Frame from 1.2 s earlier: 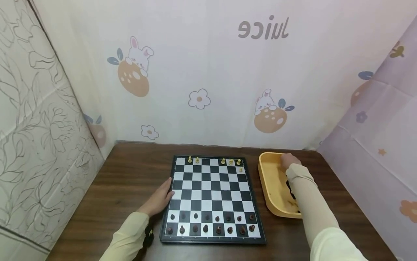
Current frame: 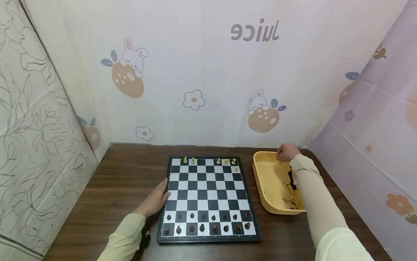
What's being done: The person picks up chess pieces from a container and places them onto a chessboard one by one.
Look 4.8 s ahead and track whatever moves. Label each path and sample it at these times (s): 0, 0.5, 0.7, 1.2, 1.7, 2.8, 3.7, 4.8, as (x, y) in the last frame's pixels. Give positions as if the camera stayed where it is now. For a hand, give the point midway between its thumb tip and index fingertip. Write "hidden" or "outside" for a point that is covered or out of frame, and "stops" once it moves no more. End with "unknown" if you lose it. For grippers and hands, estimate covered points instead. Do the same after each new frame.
cream chess queen: (279, 160) (277, 155) (273, 152) (259, 148) (245, 147) (221, 149) (211, 159) (209, 160)
right hand: (287, 160) (284, 153) (280, 150) (267, 147) (252, 145) (228, 147) (217, 157) (218, 156)

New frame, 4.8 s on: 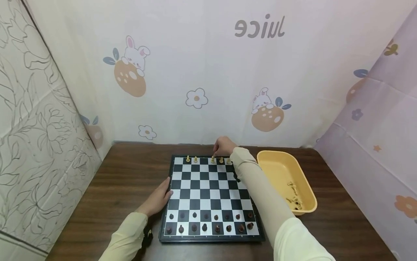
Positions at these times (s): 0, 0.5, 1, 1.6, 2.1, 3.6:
right hand: (221, 155) (235, 146) (252, 145) (276, 152) (289, 162) (304, 184)

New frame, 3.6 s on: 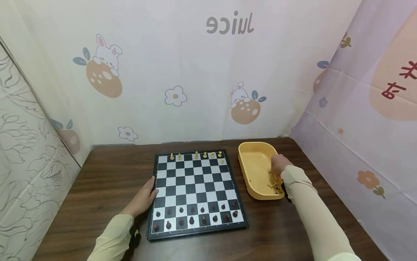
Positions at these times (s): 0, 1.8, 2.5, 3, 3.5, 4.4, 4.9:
cream chess king: hidden hidden (261, 161) (251, 152) (239, 148) (211, 149) (198, 148)
right hand: (282, 171) (280, 175) (270, 161) (260, 152) (248, 145) (219, 147) (206, 147)

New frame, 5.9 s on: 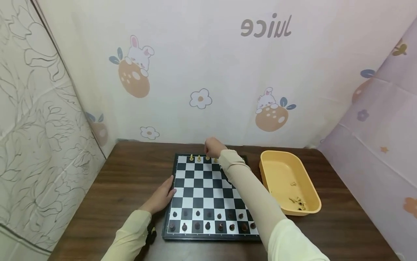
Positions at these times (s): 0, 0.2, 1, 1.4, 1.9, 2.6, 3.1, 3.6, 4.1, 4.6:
right hand: (213, 155) (213, 156) (216, 153) (231, 144) (254, 143) (281, 153) (295, 162) (301, 172) (304, 181) (302, 181)

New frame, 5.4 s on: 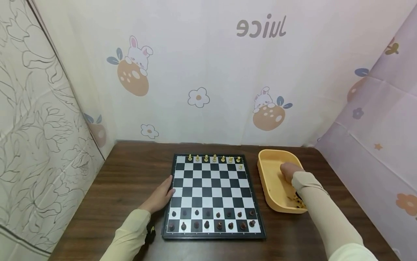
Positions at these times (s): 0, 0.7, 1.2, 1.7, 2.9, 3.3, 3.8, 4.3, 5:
cream chess pawn: hidden (285, 175) (275, 161) (261, 154) (232, 165) stops
right hand: (294, 176) (298, 170) (287, 161) (270, 154) (240, 164) (239, 167) (240, 164) (257, 156) (282, 163)

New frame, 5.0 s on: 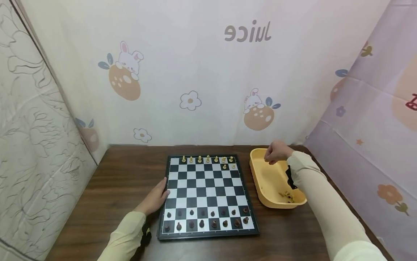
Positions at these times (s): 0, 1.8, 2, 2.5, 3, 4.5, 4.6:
cream chess pawn: hidden hidden (263, 187) (263, 178) (254, 166) (217, 162) (216, 162)

